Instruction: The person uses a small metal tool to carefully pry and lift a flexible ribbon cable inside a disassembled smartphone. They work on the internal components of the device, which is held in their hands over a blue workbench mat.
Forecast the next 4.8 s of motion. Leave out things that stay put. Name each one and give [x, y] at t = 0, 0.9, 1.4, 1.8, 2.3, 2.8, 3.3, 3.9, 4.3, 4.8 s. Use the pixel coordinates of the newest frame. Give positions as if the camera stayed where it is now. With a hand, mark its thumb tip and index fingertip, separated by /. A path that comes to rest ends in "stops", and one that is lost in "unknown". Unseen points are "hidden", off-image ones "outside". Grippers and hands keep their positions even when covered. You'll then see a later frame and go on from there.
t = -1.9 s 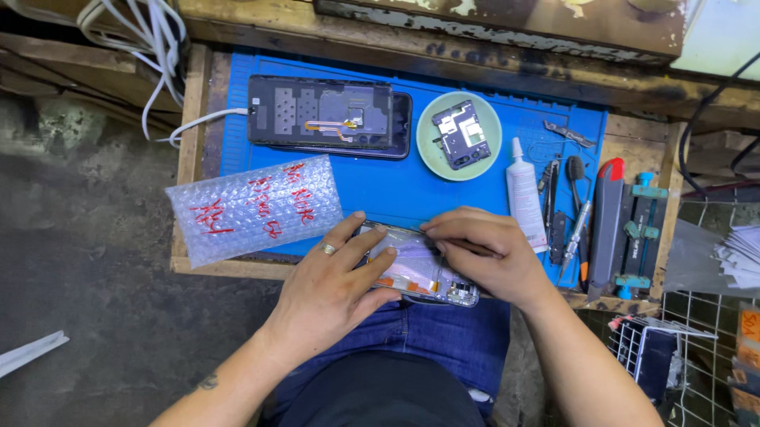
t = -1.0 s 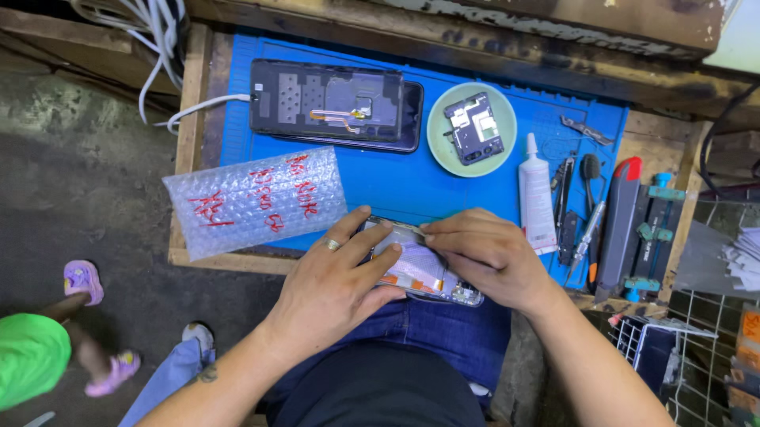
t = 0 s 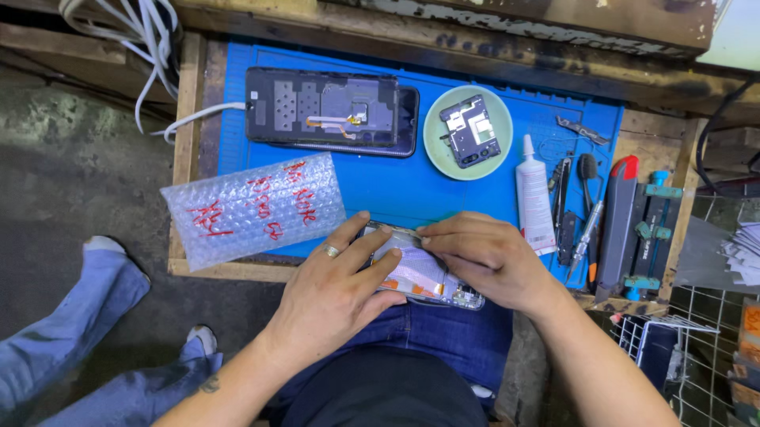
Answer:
small metal pry tool: [468, 257] [462, 257] [466, 255] [462, 257] [461, 255] [456, 257] [450, 257] [456, 256] [454, 259] [449, 258]
right hand: [444, 263]/[429, 245] [438, 260]/[425, 243] [442, 257]/[426, 242] [435, 259]/[421, 242] [437, 256]/[423, 239] [428, 257]/[417, 239] [423, 256]/[411, 239] [432, 253]/[418, 238] [430, 257]/[412, 240] [426, 258]/[410, 241]

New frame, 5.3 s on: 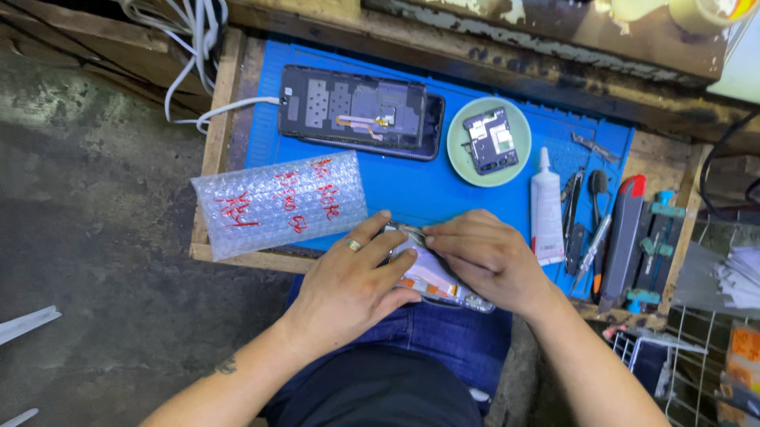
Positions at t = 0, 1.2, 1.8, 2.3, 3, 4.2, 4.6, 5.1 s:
small metal pry tool: [467, 261] [497, 249] [502, 267] [499, 262] [493, 260] [486, 258] [468, 252] [465, 253]
right hand: [442, 259]/[431, 240] [475, 250]/[465, 233] [479, 267]/[471, 253] [476, 263]/[467, 249] [467, 260]/[460, 246] [462, 258]/[451, 247] [444, 251]/[437, 237] [439, 252]/[430, 236]

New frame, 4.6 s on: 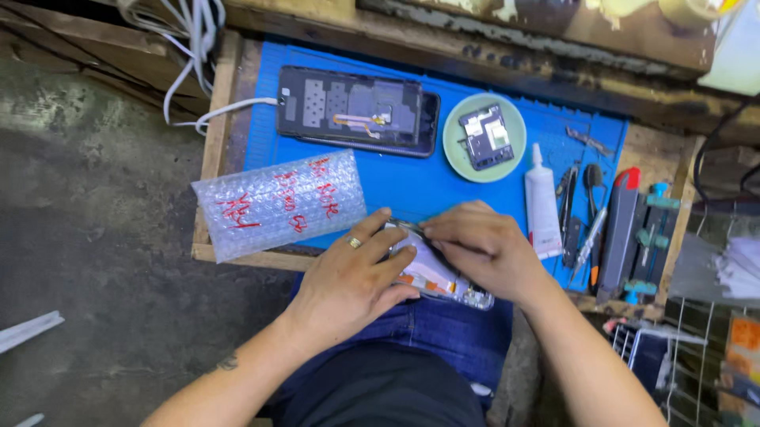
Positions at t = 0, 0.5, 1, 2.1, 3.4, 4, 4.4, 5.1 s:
opened smartphone chassis: [427, 264] [429, 263] [428, 263] [427, 260] [426, 265] [439, 276] stops
small metal pry tool: [463, 247] [460, 248] [470, 245] [462, 243] [471, 257] [504, 287] [521, 289] [536, 323]
left hand: [409, 297]/[410, 254] [413, 297]/[411, 256] [412, 298]/[410, 255] [414, 297]/[410, 253] [405, 299]/[409, 257] [421, 295]/[412, 245] [424, 281]/[422, 237] [429, 352]/[413, 350]
right hand: [440, 247]/[432, 233] [435, 248]/[426, 232] [445, 248]/[434, 234] [441, 246]/[424, 230] [450, 254]/[447, 231] [486, 278]/[483, 254] [524, 287]/[509, 270] [541, 322]/[524, 305]

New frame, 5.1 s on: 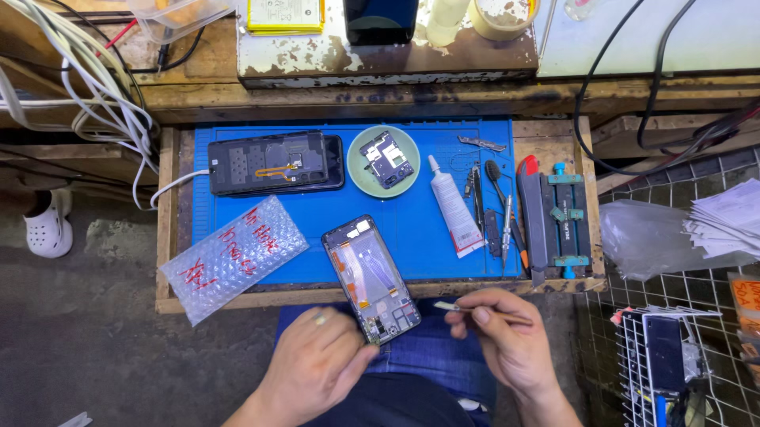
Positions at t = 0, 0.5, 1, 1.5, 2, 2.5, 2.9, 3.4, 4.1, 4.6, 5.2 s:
small metal pry tool: [477, 312] [424, 287] [412, 279] [397, 283] [408, 276] [406, 275] [403, 268] stops
left hand: [371, 355]/[354, 354] [382, 278]/[360, 226] [379, 280]/[383, 229] [374, 282]/[386, 232] [381, 281]/[383, 241] stops
right hand: [480, 310]/[464, 299] [412, 282]/[410, 260] [404, 276]/[402, 255] [400, 302]/[394, 279] [403, 279]/[401, 256] [398, 272]/[401, 250] [397, 271]/[400, 251] [397, 268]/[400, 250] [397, 265]/[398, 243] [395, 268]/[399, 247] [393, 262]/[395, 243]

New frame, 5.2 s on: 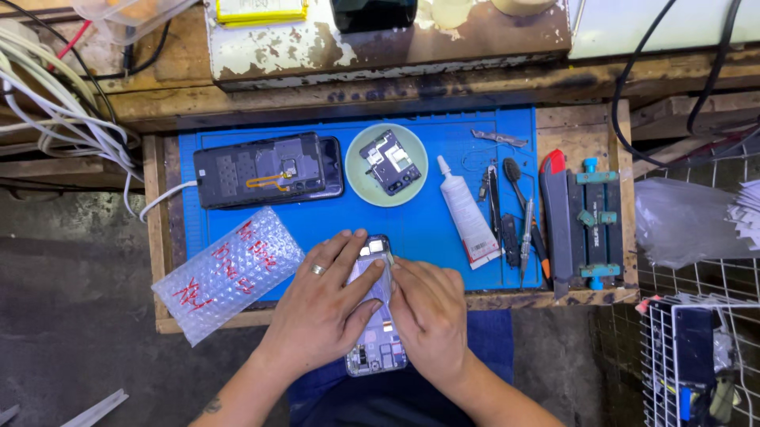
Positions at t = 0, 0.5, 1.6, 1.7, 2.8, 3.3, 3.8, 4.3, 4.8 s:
opened smartphone chassis: [372, 305] [370, 307] [369, 306] [369, 308] [366, 311] [365, 315] [365, 322] stops
small metal pry tool: [400, 292] [395, 290] [400, 288] [400, 290] [402, 260] [420, 294] [406, 304] [401, 301] [396, 299]
left hand: [377, 306]/[378, 263] [373, 309]/[376, 266] [374, 308]/[376, 267] [375, 308]/[377, 267] [374, 309]/[374, 269] [372, 314]/[373, 274] [372, 321]/[374, 278] stops

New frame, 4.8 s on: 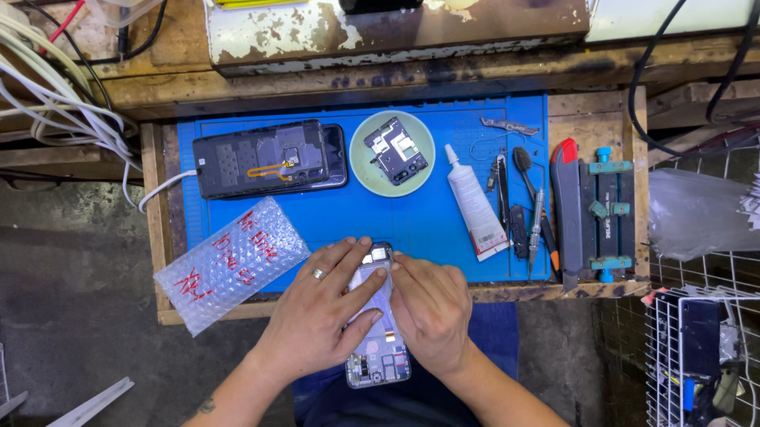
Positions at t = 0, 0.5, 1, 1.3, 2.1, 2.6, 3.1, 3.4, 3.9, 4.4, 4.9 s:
small metal pry tool: [403, 293] [402, 292] [399, 288] [401, 293] [398, 290] [401, 293] [402, 293] [421, 302] [415, 302] stops
right hand: [395, 281]/[394, 265] [397, 283]/[396, 267] [393, 279]/[390, 264] [396, 282]/[397, 269] [395, 287]/[388, 266] [393, 284]/[394, 268] [394, 282]/[395, 270] [402, 280]/[410, 273] [397, 278]/[402, 273] stops

